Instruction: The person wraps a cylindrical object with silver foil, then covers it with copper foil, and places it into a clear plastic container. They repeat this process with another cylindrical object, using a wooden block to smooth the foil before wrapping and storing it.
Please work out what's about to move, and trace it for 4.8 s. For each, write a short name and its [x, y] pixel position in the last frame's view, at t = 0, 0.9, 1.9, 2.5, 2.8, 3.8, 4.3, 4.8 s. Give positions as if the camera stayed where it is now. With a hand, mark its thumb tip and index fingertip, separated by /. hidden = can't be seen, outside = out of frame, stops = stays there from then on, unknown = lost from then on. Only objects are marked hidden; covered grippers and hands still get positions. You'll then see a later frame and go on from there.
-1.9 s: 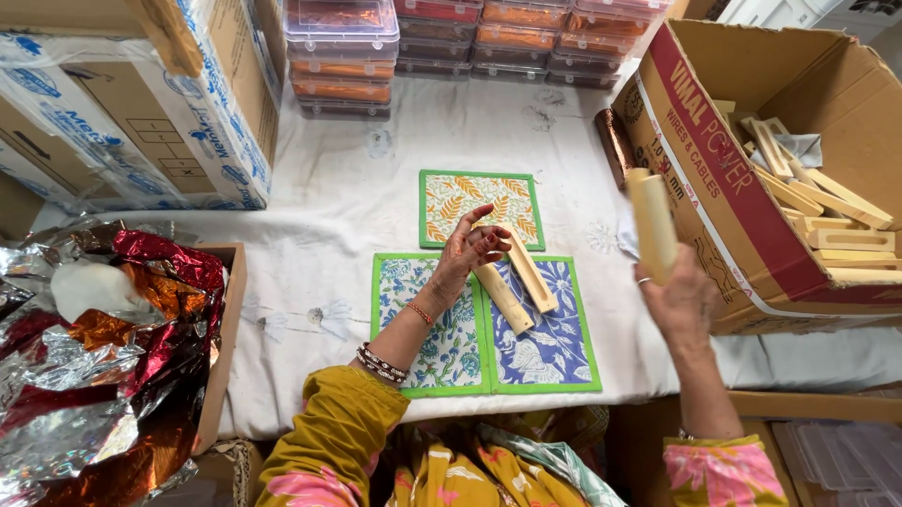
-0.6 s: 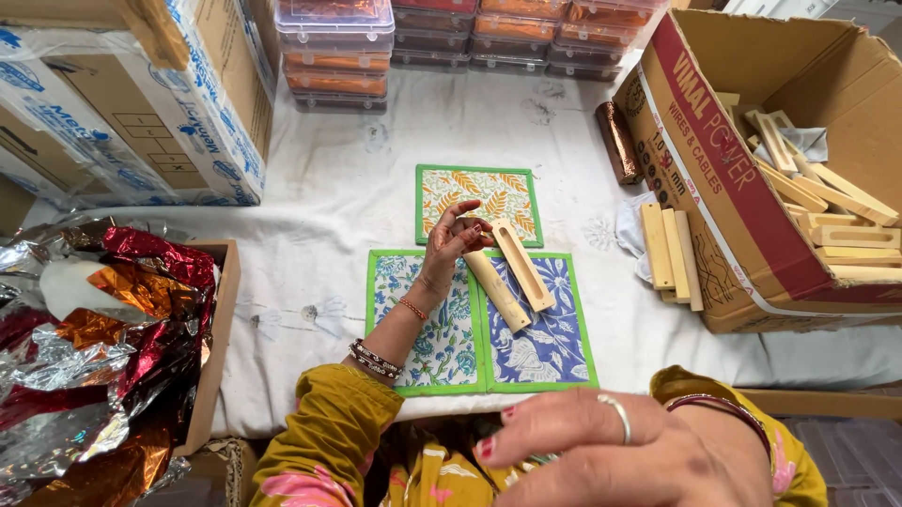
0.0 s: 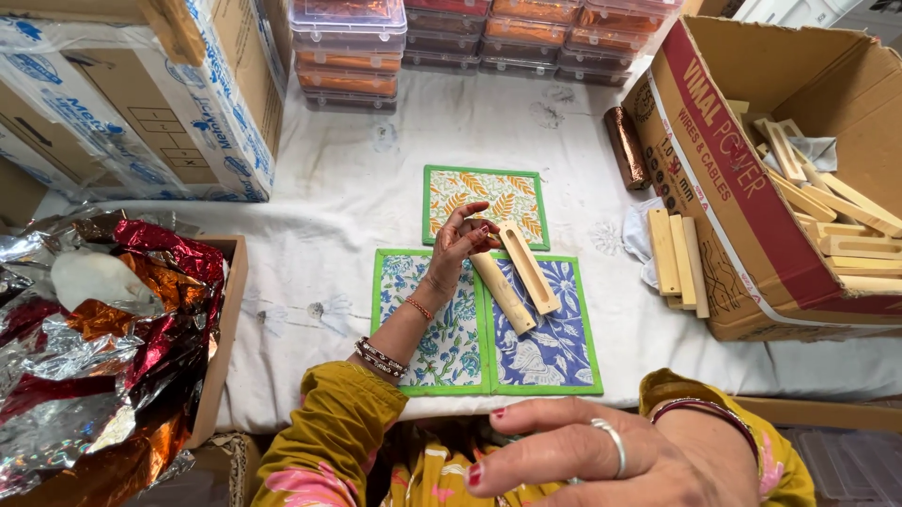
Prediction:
two-piece wooden cylinder: [516, 280] [516, 280] [478, 221] [490, 200] [474, 204] [475, 207] [478, 221] [480, 217]
left hand: [484, 228]/[488, 204] [455, 211]/[452, 196] [456, 208]/[448, 195] [473, 206]/[468, 195] [470, 208]/[475, 196] [456, 205]/[437, 182] [471, 230]/[467, 205] [471, 228]/[472, 202]
right hand: outside [490, 294]/[514, 247] [477, 238]/[492, 214] [484, 223]/[502, 198] [492, 216]/[493, 204] [489, 227]/[491, 199] [486, 236]/[485, 209] [487, 232]/[485, 205]

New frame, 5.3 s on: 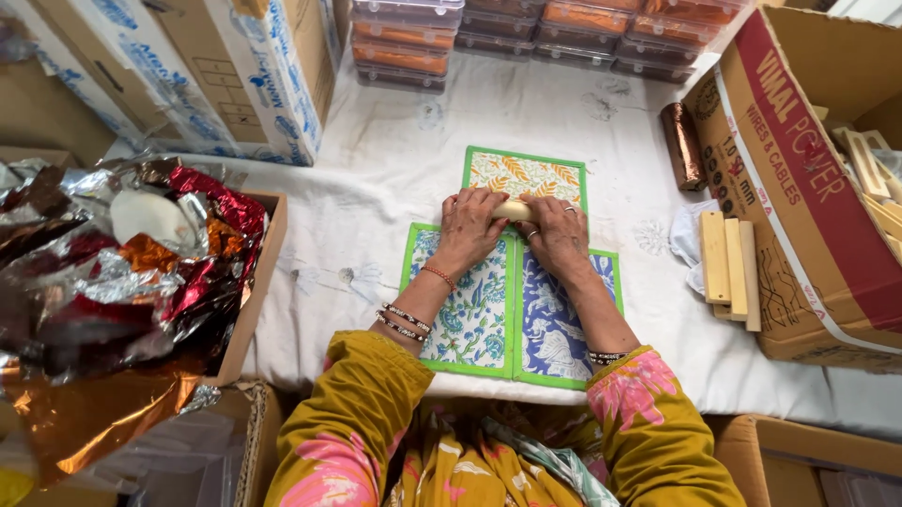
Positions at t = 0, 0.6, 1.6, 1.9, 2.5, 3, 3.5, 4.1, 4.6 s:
orange foil sheet: [101, 411] [101, 411] [101, 411] [101, 411] [101, 411] [100, 418] [104, 421] [77, 431] [81, 499]
red and silver foil sheet: [96, 317] [96, 317] [89, 336] [78, 310] [65, 374] stops
left hand: [506, 221]/[506, 196] [499, 228]/[501, 200] [148, 303]/[101, 259] [132, 298]/[126, 292] [30, 406]/[80, 402] [138, 419]/[127, 423] [105, 418]/[100, 419] [38, 424]/[23, 431] [150, 319]/[138, 308]

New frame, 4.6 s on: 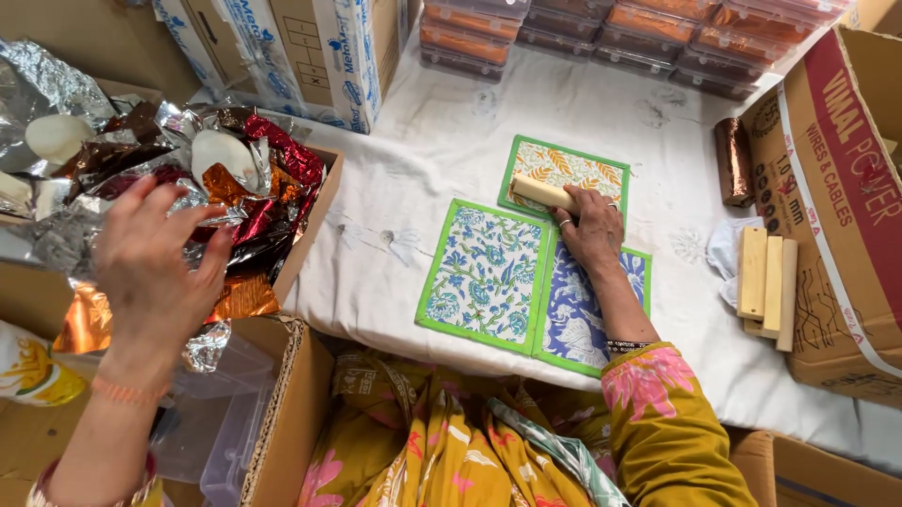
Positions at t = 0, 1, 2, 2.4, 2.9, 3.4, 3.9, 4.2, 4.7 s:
two-piece wooden cylinder: [545, 193] [548, 195] [545, 195] [545, 194] [546, 193] [547, 196] [566, 206] [564, 202] [616, 162]
round white stone: [224, 158] [246, 159] [279, 169] [271, 178] stops
silver foil sheet: hidden hidden hidden [140, 134] [130, 154] [400, 143] [512, 184] stops
copper foil sheet: hidden hidden hidden hidden hidden [446, 155] [536, 199] [533, 194] [542, 203]
left hand: [217, 234]/[209, 221] [260, 159]/[255, 147] [311, 204]/[312, 184] [171, 160]/[152, 132] [46, 132]/[40, 134] [345, 90]/[340, 88] [480, 148]/[466, 145] [494, 161]/[483, 140] [532, 242]/[529, 197]
right hand: [554, 212]/[568, 189] [556, 214]/[569, 191] [556, 214]/[568, 189] [557, 214]/[568, 189] [557, 214]/[570, 189] [555, 215]/[568, 192] [567, 214]/[572, 194] [562, 217]/[570, 193] [609, 189]/[630, 177]

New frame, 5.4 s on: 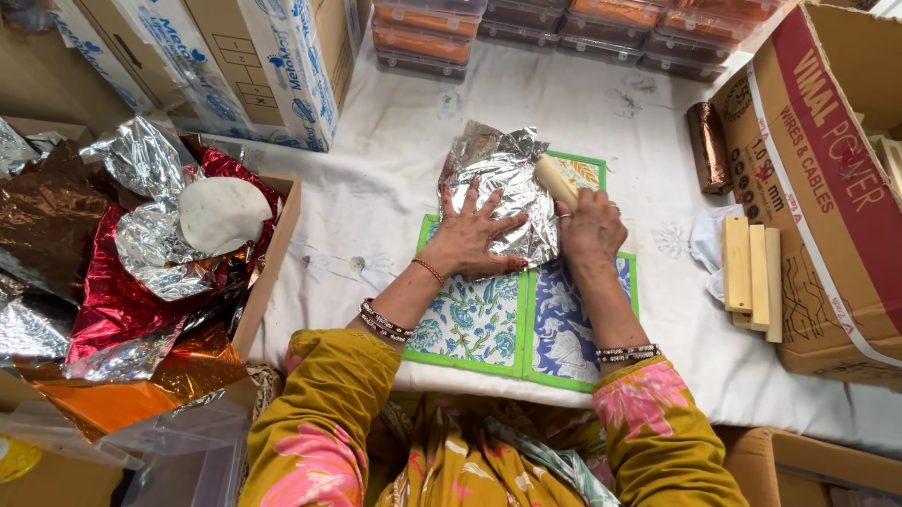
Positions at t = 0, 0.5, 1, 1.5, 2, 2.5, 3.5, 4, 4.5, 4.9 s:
two-piece wooden cylinder: [558, 184] [550, 157] [567, 181] [552, 156] [559, 184] [506, 213] [511, 213] [511, 217] [520, 214] [523, 215]
silver foil sheet: [496, 194] [498, 189] [509, 182] [509, 176] [509, 180] [515, 169] stops
copper foil sheet: hidden hidden hidden hidden hidden [502, 233] [511, 223] [511, 219] [520, 216] [523, 215]
left hand: [525, 269]/[524, 217] [531, 264]/[537, 222] [524, 244]/[519, 204] [528, 249]/[499, 182] [507, 234]/[495, 184] [479, 176]/[474, 161] [502, 211]/[502, 205] [500, 197]/[499, 190] [506, 232]/[508, 200] [504, 229]/[506, 198]
right hand: [558, 208]/[579, 197] [552, 186]/[571, 170] [566, 202]/[584, 185] [555, 185]/[576, 165] [562, 205]/[579, 192] [523, 221]/[522, 197] [530, 214]/[528, 199] [532, 219]/[531, 204] [556, 200]/[551, 200] [570, 191]/[568, 186]

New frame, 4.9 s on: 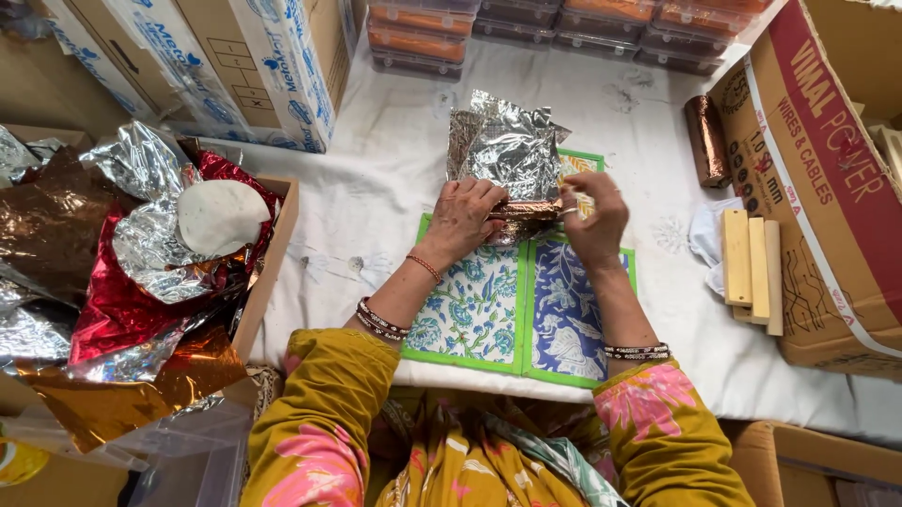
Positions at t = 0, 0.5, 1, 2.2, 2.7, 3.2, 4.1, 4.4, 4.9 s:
two-piece wooden cylinder: [521, 211] [510, 206] stops
silver foil sheet: [507, 163] [511, 168] [512, 169] [508, 182] [508, 189] [505, 204] [506, 206] [503, 211] [509, 219]
copper foil sheet: [521, 211] [510, 206] stops
left hand: [502, 226]/[504, 194] [492, 214]/[496, 192] [493, 214]/[494, 185] [485, 211]/[490, 180] [486, 217]/[488, 189] [491, 214]/[488, 188] [484, 209]/[485, 181] [484, 205]/[483, 182] [492, 218]/[492, 188]
right hand: [567, 186]/[566, 181] [534, 210]/[529, 196] [532, 210]/[536, 191] [531, 212]/[533, 197] [535, 204]/[540, 195] [535, 211]/[539, 197] [538, 207]/[540, 194] [530, 220]/[534, 192] [550, 209]/[549, 199]

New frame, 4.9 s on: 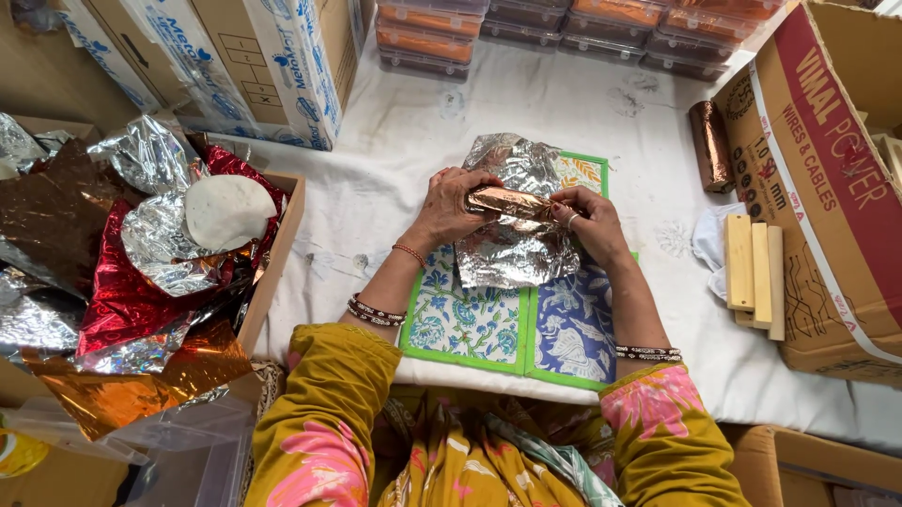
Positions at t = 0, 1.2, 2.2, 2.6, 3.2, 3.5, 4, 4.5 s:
two-piece wooden cylinder: [510, 203] [532, 198] [657, 178] [657, 174] [682, 151] [691, 153] [700, 158] [700, 158]
silver foil sheet: [514, 218] [516, 249] [519, 245] [519, 249] [518, 248] [519, 249] [528, 246] [521, 243]
copper foil sheet: [510, 203] [532, 198] [657, 178] [657, 174] [682, 151] [691, 153] [700, 158] [700, 158]
left hand: [497, 217]/[498, 188] [495, 191]/[497, 182] [526, 242]/[526, 222] [520, 242]/[524, 224] [518, 244]/[520, 227] [520, 242]/[523, 225] [528, 241]/[531, 221] [521, 241]/[525, 228]
right hand: [555, 209]/[554, 200] [558, 220]/[553, 190] [662, 207]/[682, 198] [659, 208]/[679, 200] [684, 180]/[706, 180] [695, 180]/[722, 180] [687, 273]/[695, 255] outside

